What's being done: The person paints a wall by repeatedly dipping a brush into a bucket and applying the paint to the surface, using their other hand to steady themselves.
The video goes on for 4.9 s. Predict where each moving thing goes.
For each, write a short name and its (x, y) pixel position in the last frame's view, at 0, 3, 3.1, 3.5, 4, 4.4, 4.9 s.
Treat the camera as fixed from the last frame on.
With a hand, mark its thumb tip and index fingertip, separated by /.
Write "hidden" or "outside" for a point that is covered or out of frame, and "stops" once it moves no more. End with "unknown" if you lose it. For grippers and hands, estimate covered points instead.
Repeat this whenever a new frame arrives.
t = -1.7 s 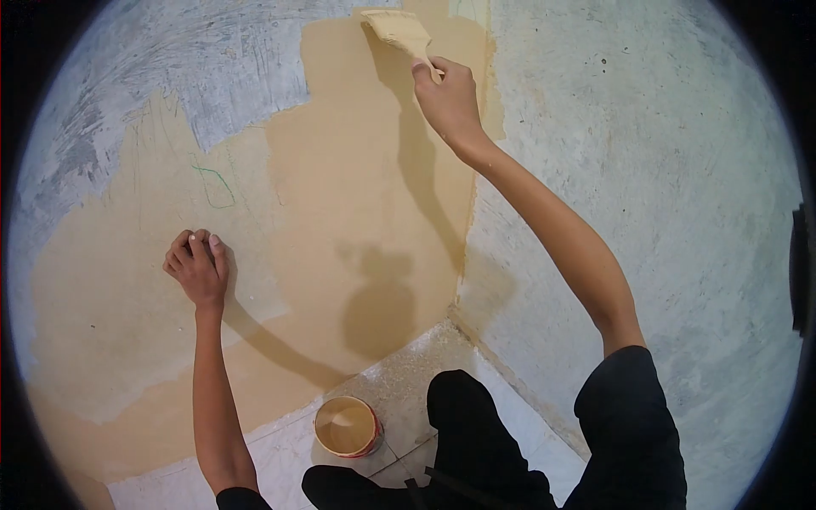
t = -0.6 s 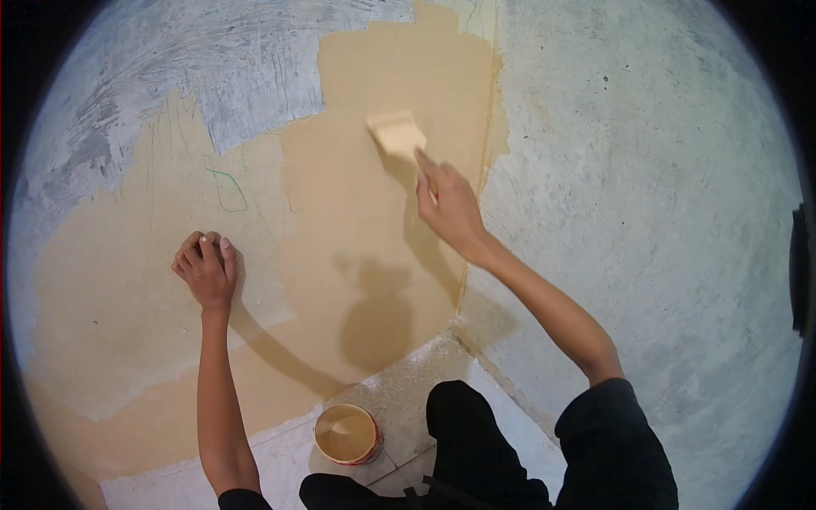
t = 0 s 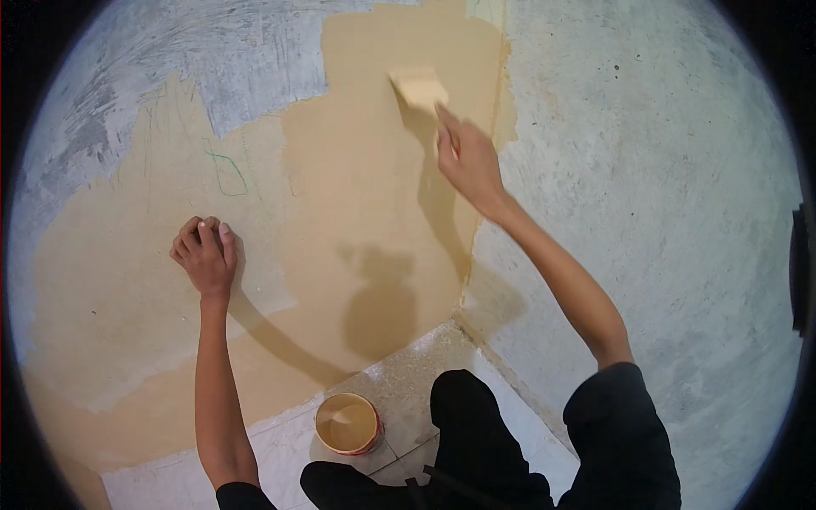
wide paintbrush: (426, 97) hidden (375, 405) (372, 354) (338, 89) (313, 67) (315, 132)

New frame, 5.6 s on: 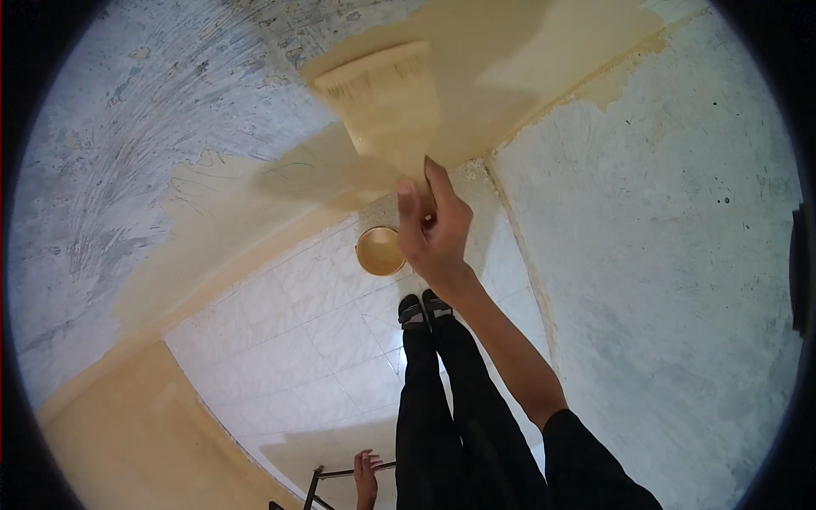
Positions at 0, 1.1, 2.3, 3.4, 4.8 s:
wide paintbrush: (395, 127) (390, 147) (387, 188) (343, 173) (337, 164)
left hand: (364, 454)/(372, 451) (359, 460)/(367, 457) (347, 445)/(354, 442) (363, 449)/(369, 446) (386, 463)/(391, 460)
right hand: (401, 191)/(414, 159) (398, 198)/(408, 172) (406, 236)/(416, 212) (361, 225)/(369, 204) (356, 212)/(362, 190)

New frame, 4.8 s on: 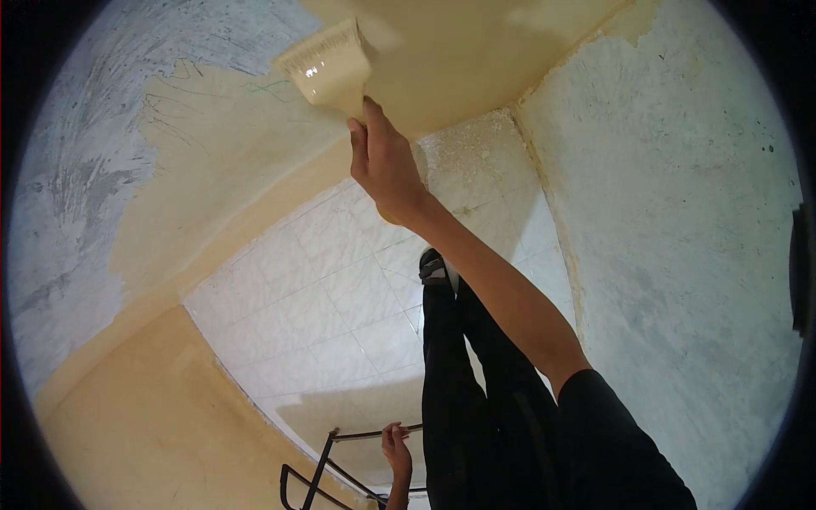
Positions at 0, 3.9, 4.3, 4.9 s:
wide paintbrush: (335, 80) hidden (419, 189) (411, 193)

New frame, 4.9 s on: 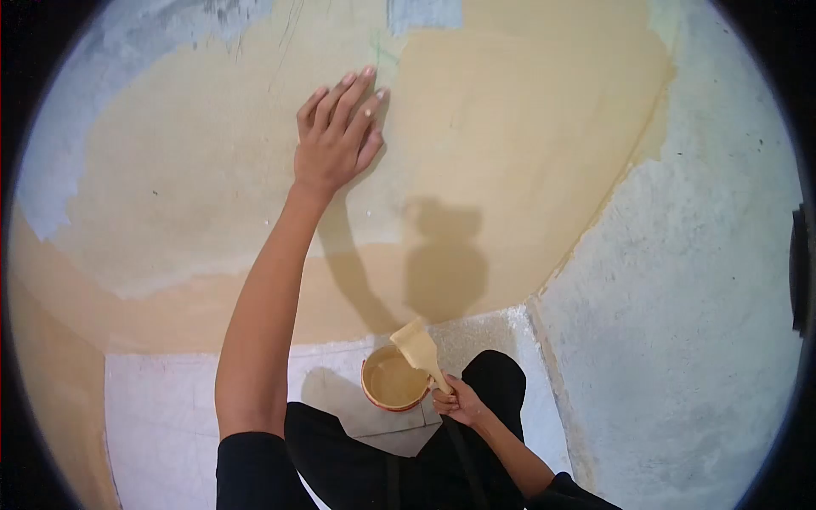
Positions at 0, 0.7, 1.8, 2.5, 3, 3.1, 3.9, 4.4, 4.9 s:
wide paintbrush: (422, 353) (448, 187) (449, 175) (454, 181) (444, 218) (443, 240) (444, 207) (466, 106) (518, 50)
left hand: (375, 123)/(383, 94) (325, 101)/(340, 64) (323, 101)/(338, 67) unknown
right hand: (446, 370)/(432, 384) (446, 247)/(455, 227) (446, 220)/(461, 198) (453, 231)/(466, 207) (449, 259)/(459, 235) (448, 275)/(458, 251) (452, 243)/(461, 218) (468, 156)/(472, 134) (517, 104)/(516, 92)

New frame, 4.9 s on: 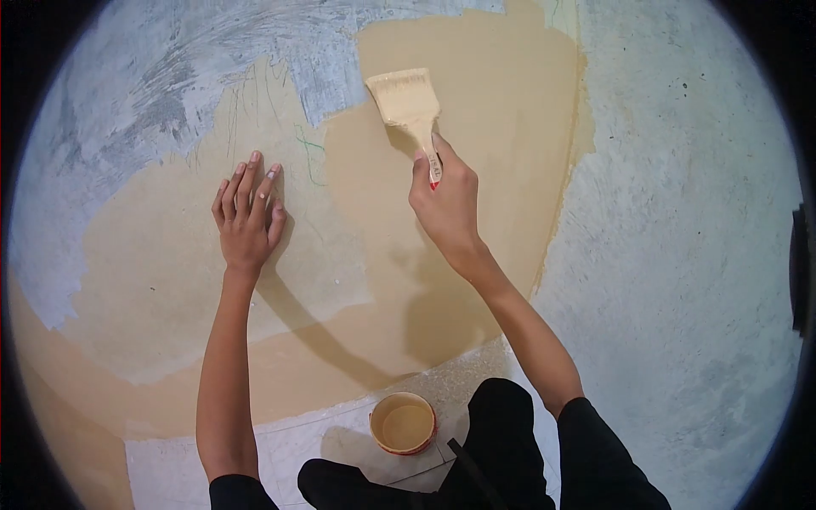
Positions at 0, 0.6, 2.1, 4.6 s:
wide paintbrush: (412, 111) (420, 58) (407, 107) hidden
right hand: (422, 160)/(421, 148) (441, 98)/(439, 92) (426, 145)/(424, 140) unknown

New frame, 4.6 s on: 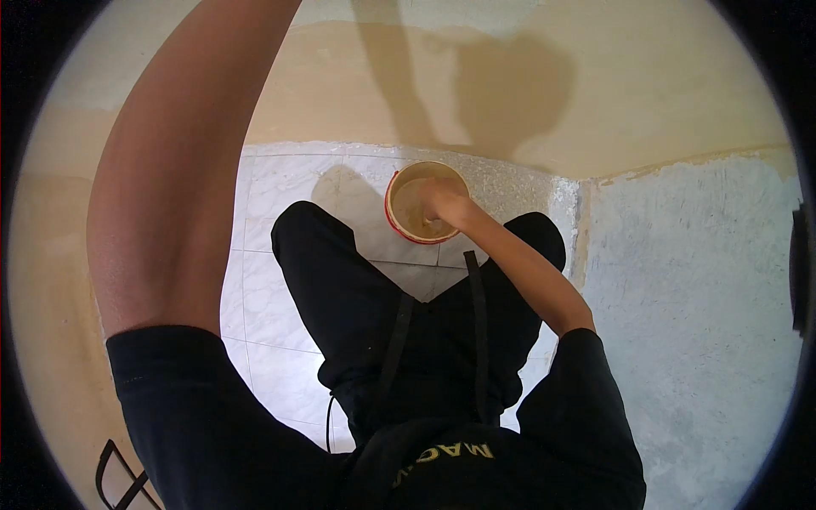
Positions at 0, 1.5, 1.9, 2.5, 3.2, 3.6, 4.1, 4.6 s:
wide paintbrush: hidden hidden (465, 220) (490, 178) hidden hidden hidden hidden

